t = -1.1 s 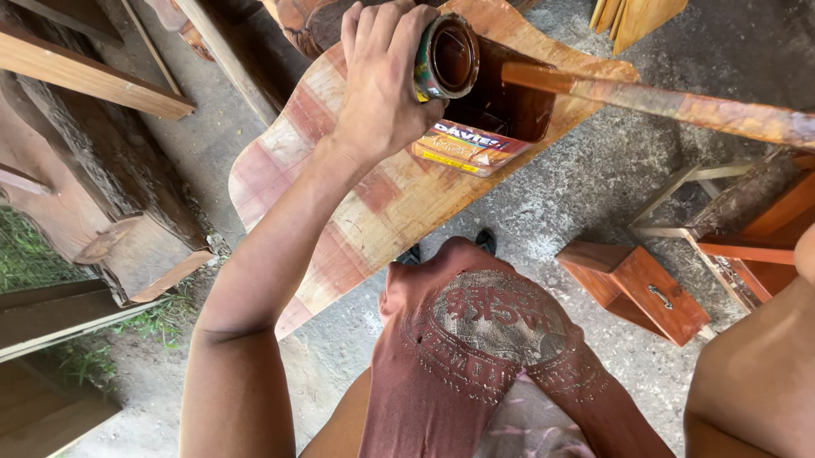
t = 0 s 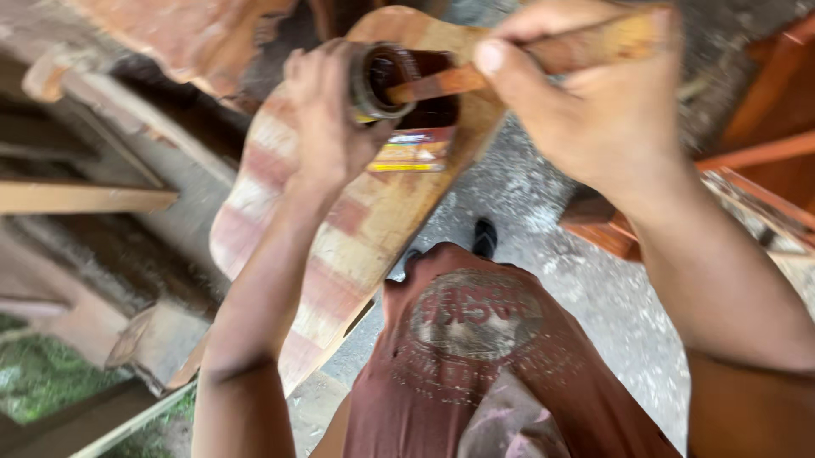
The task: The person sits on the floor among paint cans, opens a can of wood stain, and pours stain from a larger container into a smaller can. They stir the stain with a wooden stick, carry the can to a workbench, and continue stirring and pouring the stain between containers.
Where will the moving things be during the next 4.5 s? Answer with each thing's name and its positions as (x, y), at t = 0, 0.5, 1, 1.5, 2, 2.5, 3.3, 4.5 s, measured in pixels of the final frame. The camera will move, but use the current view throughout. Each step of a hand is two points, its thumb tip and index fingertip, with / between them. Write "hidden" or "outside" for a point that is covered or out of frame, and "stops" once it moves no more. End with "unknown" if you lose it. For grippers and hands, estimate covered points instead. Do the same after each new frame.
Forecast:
small round stain can: (378, 83) (377, 75) (378, 70) (379, 67) (369, 72) (371, 49) (386, 72) (293, 169)
wooden stirring stick: (528, 61) (552, 25) (540, 18) (541, 17) (548, 54) (496, 93) (471, 107) (467, 89)
left hand: (392, 115)/(353, 41) (382, 117)/(354, 35) (382, 114)/(353, 27) (368, 103)/(370, 19) (362, 97)/(380, 48) (385, 90)/(407, 51) (408, 87)/(385, 44) (323, 195)/(262, 153)
right hand: (499, 44)/(504, 53) (532, 25)/(536, 40) (535, 19)/(529, 28) (550, 15)/(544, 27) (582, 26)/(595, 12) (495, 98)/(502, 82) (462, 111)/(463, 104) (457, 91)/(458, 88)

